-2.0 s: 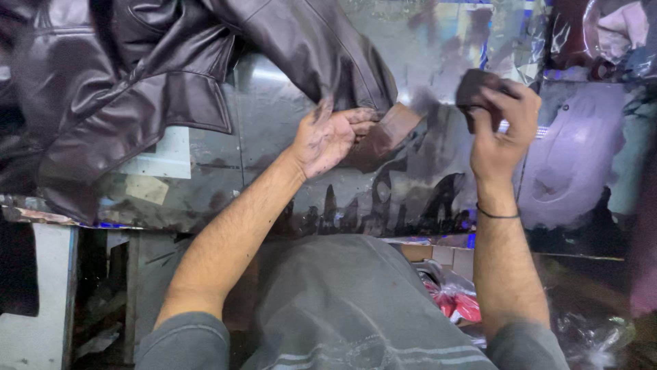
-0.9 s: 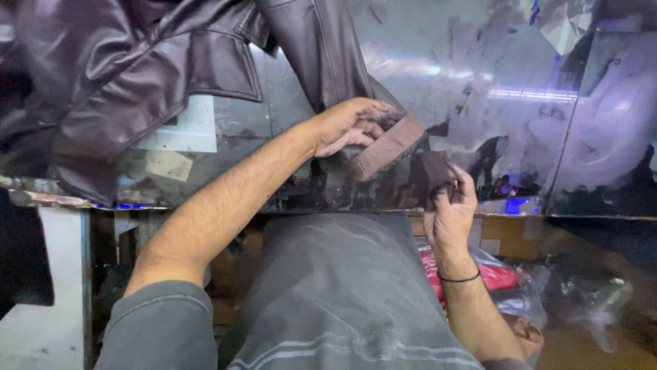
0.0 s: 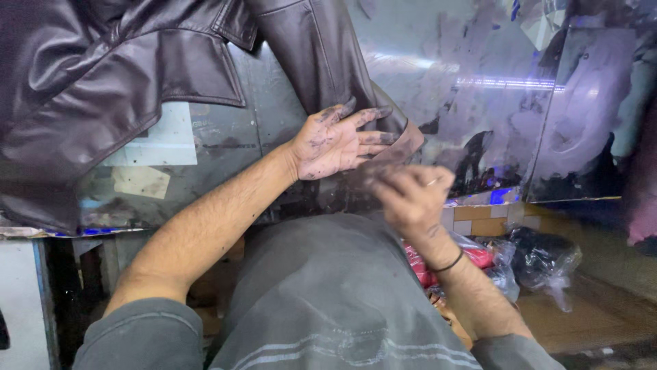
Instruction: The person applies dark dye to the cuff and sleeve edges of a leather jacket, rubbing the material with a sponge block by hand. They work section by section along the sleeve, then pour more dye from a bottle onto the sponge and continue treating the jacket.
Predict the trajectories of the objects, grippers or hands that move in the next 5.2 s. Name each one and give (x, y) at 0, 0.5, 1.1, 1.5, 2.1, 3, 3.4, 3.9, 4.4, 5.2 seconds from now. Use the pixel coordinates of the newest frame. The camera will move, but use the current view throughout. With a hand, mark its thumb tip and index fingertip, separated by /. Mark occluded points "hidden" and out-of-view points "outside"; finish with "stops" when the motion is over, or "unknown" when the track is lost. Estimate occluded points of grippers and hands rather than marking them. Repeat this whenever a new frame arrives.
dark leather jacket: (154, 51) (144, 61) (151, 42) (163, 19) outside outside stops
dark sponge block: (382, 181) (372, 179) (364, 182) (396, 146) (404, 137) (457, 159) (454, 153) (459, 147) (464, 144) (464, 141)
bottle of dark red-brown dye: outside outside outside outside outside outside outside (546, 41) (506, 51) (509, 35)
left hand: (349, 102)/(394, 112) (347, 97)/(391, 113) (343, 99)/(387, 116) (338, 98)/(382, 110) (339, 91)/(378, 99) outside outside (532, 54)/(566, 2) (511, 58)/(521, 32) (515, 38)/(528, 18)
right hand: (395, 178)/(382, 173) (399, 185)/(382, 182) (398, 190)/(387, 188) (410, 166)/(395, 158) (411, 152)/(400, 143) (458, 166)/(471, 156) (456, 165)/(468, 152) (459, 159)/(472, 147) (460, 155)/(472, 142) (456, 153)/(474, 139)

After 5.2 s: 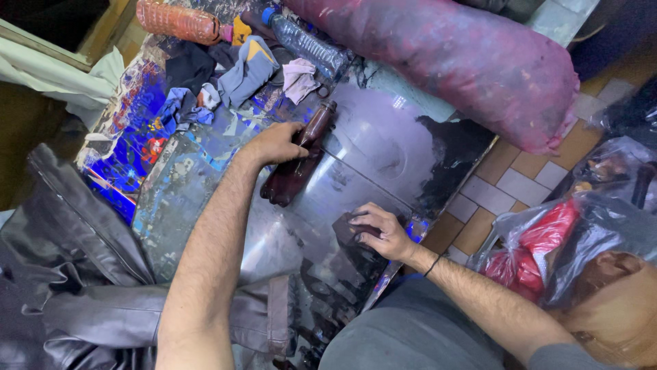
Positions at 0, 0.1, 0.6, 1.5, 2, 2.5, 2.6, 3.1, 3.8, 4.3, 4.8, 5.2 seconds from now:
dark leather jacket: (67, 298) (67, 298) (67, 298) (67, 298) (67, 298) (67, 298) (67, 298) (67, 298) (67, 298) (67, 298) (67, 298) outside
dark sponge block: (350, 229) (350, 230) (350, 229) (349, 231) (349, 230) (348, 230) (348, 230) (368, 204) (394, 155) (369, 108) (400, 125) (407, 149)
bottle of dark red-brown dye: (301, 156) (300, 156) (300, 156) (299, 157) (298, 156) (298, 156) (298, 156) (304, 154) (273, 121) (261, 87) (257, 94) (257, 94)
left hand: (304, 154)/(305, 131) (305, 154)/(305, 131) (305, 154)/(306, 133) (306, 154)/(307, 134) (305, 152)/(306, 134) (304, 152)/(304, 135) (304, 152)/(305, 135) (306, 153)/(306, 126) (276, 116)/(275, 99) (268, 66)/(230, 74) (273, 147)/(248, 137) (258, 266)/(259, 255)
right hand: (356, 239)/(353, 222) (356, 239)/(353, 222) (357, 240)/(353, 223) (356, 241)/(352, 224) (356, 240)/(352, 224) (356, 241)/(351, 224) (355, 242)/(351, 225) (374, 201)/(372, 188) (403, 141)/(393, 134) (369, 122)/(365, 107) (404, 148)/(395, 139) (414, 153)/(407, 151)

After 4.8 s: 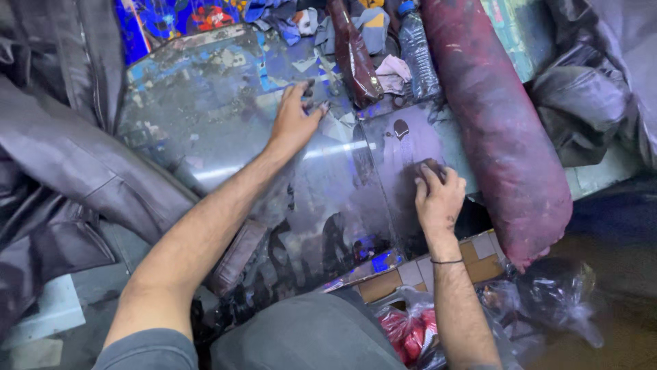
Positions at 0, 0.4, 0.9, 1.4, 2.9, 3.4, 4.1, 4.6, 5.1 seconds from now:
dark leather jacket: (51, 164) outside outside (2, 248) outside outside outside outside outside
dark sponge block: (428, 172) (415, 193) (335, 217) (264, 238) (317, 233) (300, 211) (300, 226) (292, 222) (304, 229)
left hand: (323, 109)/(306, 83) (230, 198)/(235, 189) (219, 203)/(253, 198) (209, 210)/(251, 207) (172, 273)/(213, 222) (153, 274)/(197, 229) (150, 262)/(201, 227) (151, 266)/(213, 227) (213, 267)/(209, 241)
right hand: (417, 190)/(417, 179) (419, 199)/(414, 194) (340, 223)/(335, 213) (285, 239)/(264, 239) (326, 229)/(311, 216) (312, 219)/(297, 206) (309, 231)/(294, 218) (313, 224)/(302, 208) (312, 245)/(320, 217)

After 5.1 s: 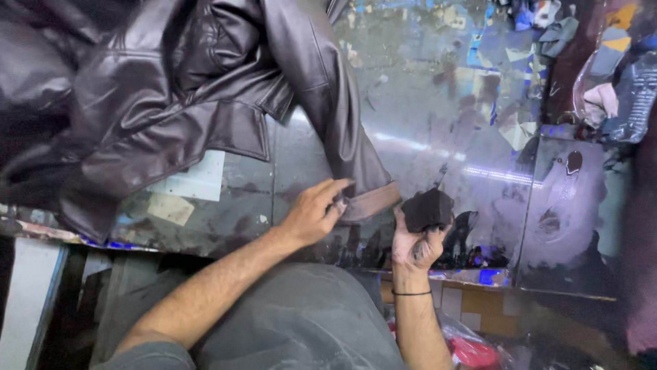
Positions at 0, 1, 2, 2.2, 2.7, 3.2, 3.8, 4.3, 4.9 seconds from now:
dark leather jacket: (185, 77) (209, 82) (208, 91) (209, 93) (204, 96) (196, 106) (201, 111) (202, 106) (206, 75)
dark sponge block: (426, 211) (424, 205) (404, 210) (405, 205) (390, 206) (394, 200) (380, 202) (394, 203) (466, 207)
left hand: (342, 205)/(347, 180) (352, 168)/(374, 182) (360, 168)/(373, 190) (356, 167)/(374, 187) (355, 165)/(377, 189) (359, 164)/(380, 187) (362, 162)/(384, 186) (358, 165)/(379, 186) (366, 147)/(394, 162)
right hand: (431, 228)/(445, 206) (424, 216)/(436, 201) (398, 218)/(403, 207) (398, 215)/(399, 206) (385, 219)/(377, 216) (397, 215)/(381, 207) (400, 227)/(385, 217) (420, 225)/(397, 215) (461, 222)/(472, 215)

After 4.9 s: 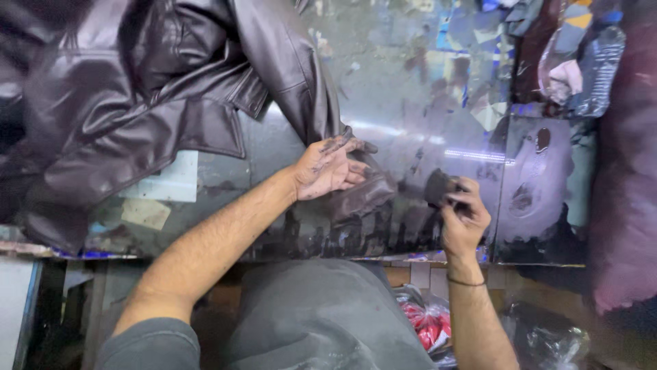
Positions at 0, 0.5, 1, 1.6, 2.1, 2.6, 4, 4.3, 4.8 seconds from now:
dark leather jacket: (169, 72) (169, 60) (162, 75) (182, 78) (182, 96) (181, 101) (179, 106) (174, 101) (141, 73)
dark sponge block: (442, 190) (433, 174) (432, 170) (459, 168) (400, 179) (382, 192) (382, 162) (396, 141) (368, 172)
left hand: (342, 137)/(371, 150) (321, 151)/(351, 135) (345, 185)/(344, 163) (381, 173)/(370, 137) (352, 166)/(357, 147) (340, 164)/(355, 149) (320, 175)/(339, 160) (307, 169)/(330, 161) (236, 170)/(287, 156)
right hand: (439, 205)/(449, 197) (447, 183)/(442, 163) (439, 184)/(442, 166) (468, 179)/(470, 158) (399, 185)/(398, 176) (388, 188)/(387, 179) (401, 170)/(387, 163) (404, 155)/(397, 149) (384, 182)/(372, 187)

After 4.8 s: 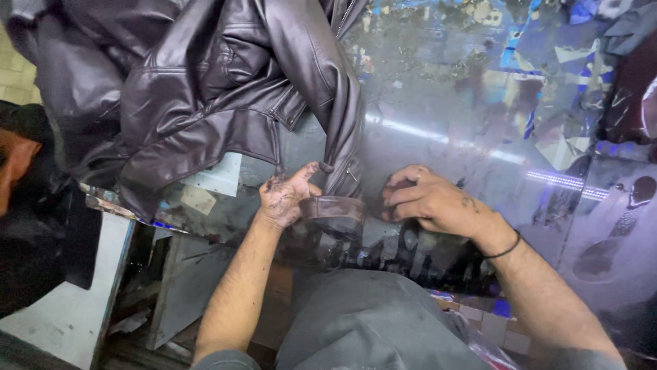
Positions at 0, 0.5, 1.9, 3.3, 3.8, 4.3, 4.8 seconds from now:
dark leather jacket: (210, 82) (208, 74) (207, 59) (216, 27) (216, 27) (243, 47) (235, 6)
dark sponge block: (392, 197) (390, 196) (463, 245) hidden hidden hidden (610, 264)
left hand: (269, 176)/(323, 166) (267, 166)/(315, 165) (286, 157)/(340, 158) (373, 117)/(357, 80) (135, 19)/outside outside (170, 99)/(185, 91)
right hand: (410, 210)/(392, 213) (399, 221)/(379, 219) (445, 251)/(446, 246) unknown

